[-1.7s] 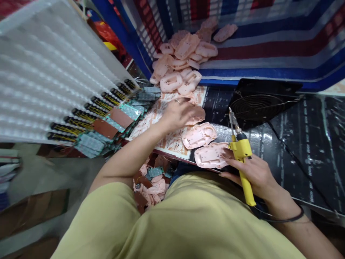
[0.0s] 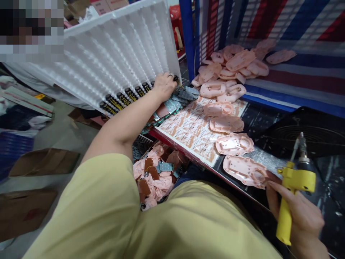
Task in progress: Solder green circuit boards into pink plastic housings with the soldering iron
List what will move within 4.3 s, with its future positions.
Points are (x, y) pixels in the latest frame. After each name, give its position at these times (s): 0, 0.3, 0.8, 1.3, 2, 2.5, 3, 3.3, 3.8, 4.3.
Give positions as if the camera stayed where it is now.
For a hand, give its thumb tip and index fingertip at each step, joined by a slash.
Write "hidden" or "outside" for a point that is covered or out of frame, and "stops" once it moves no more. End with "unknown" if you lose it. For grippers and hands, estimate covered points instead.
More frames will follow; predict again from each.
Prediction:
yellow soldering iron: (296, 180) (298, 180) (307, 163) (308, 179) outside (288, 187) (342, 245) (296, 228) (304, 227) (314, 226)
pink plastic housing: (246, 171) (246, 171) (258, 173) (258, 173) (258, 173) (251, 173) stops
green circuit board with wired speaker: hidden hidden (244, 166) (256, 187) (226, 179) hidden hidden hidden hidden hidden
left hand: (173, 87)/(176, 88) (178, 82)/(176, 81) (240, 150)/(229, 148) (244, 165)/(250, 158) (269, 171)/(253, 165) (244, 166)/(242, 166) (245, 172)/(240, 171) (246, 172)/(240, 173) (243, 171)/(239, 172) (245, 174)/(243, 172)
right hand: (268, 181)/(271, 177) (269, 180)/(271, 179) (248, 187)/(269, 181) (261, 188)/(276, 196) (299, 212)/(310, 212) (268, 199)/(267, 194) outside (294, 246)/(318, 247) unknown

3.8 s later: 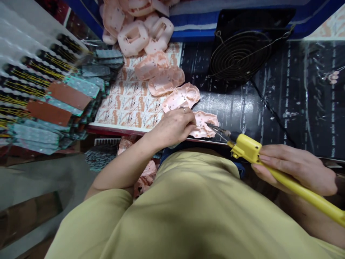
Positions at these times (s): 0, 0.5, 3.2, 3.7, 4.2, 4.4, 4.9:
yellow soldering iron: (242, 146) (247, 141) (255, 125) (247, 119) (239, 114) (234, 104) (219, 100)
pink plastic housing: (202, 124) (201, 126) (194, 129) stops
green circuit board with wired speaker: hidden hidden hidden hidden outside (178, 108) (191, 123)
left hand: (194, 125)/(192, 128) (194, 128)/(194, 127) (170, 98)/(173, 92) unknown

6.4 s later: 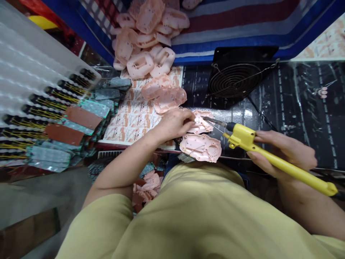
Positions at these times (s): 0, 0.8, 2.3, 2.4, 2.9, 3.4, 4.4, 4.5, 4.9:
yellow soldering iron: (242, 137) (238, 137) (237, 128) (253, 123) (234, 129) (232, 127) (248, 127) (247, 128) (249, 130)
right hand: (246, 149)/(259, 133) (244, 150)/(251, 149) (245, 141)/(253, 138) (252, 137)/(263, 134) (238, 144)/(245, 141) (238, 141)/(244, 136) (249, 140)/(262, 125) (249, 141)/(263, 127) (251, 141)/(260, 130)

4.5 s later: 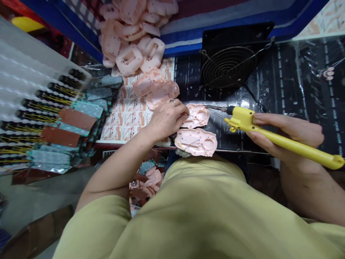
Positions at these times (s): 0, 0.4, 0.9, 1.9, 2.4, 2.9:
yellow soldering iron: (242, 119) (243, 122) (245, 123) (227, 131) (243, 123) (256, 129)
left hand: (185, 115)/(186, 115) (183, 115)/(182, 116) (189, 119)/(185, 119) (189, 119)/(185, 120) (189, 120)/(185, 120) (183, 126)/(186, 110)
right hand: (246, 133)/(257, 117) (247, 133)/(255, 120) (248, 133)/(257, 120) (232, 145)/(240, 144) (247, 136)/(260, 123) (241, 161)/(250, 135)

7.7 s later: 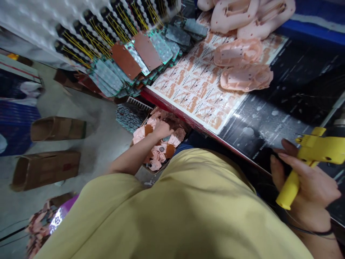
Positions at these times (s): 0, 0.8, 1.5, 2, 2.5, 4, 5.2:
yellow soldering iron: (318, 150) (326, 147) (307, 143) (311, 140) outside (309, 142) (328, 198)
pink plastic housing: (246, 77) (247, 96) (259, 136) (259, 136) (268, 135) (261, 136) (259, 135)
pink plastic housing: (238, 53) (246, 67) (261, 105) (265, 103) stops
green circuit board with wired speaker: hidden hidden hidden hidden (299, 83) (247, 143) hidden
left hand: (174, 131)/(171, 130) (249, 96)/(259, 71) (227, 96)/(232, 89) (171, 3)/(160, 14) (285, 76)/(249, 82) (299, 135)/(265, 124) (254, 134)/(246, 137)
right hand: (272, 157)/(276, 155) (283, 154)/(289, 152) (267, 153)/(277, 148) (270, 150)/(280, 146) (271, 154)/(316, 155) (262, 156)/(276, 150) (308, 208)/outside

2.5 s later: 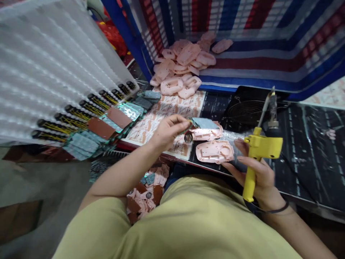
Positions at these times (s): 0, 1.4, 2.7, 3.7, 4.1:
yellow soldering iron: (264, 147) (238, 148) (260, 182) (270, 178) (263, 174)
green circuit board with wired speaker: (205, 124) (196, 163) hidden hidden hidden
left hand: (194, 125)/(186, 126) (215, 150)/(204, 147) (211, 153)/(207, 157) (208, 152)/(206, 155) (213, 153)/(208, 154)
right hand: (225, 164)/(235, 157) (222, 167)/(225, 160) (259, 196)/(270, 185) (272, 195)/(278, 187) (269, 187)/(281, 185)

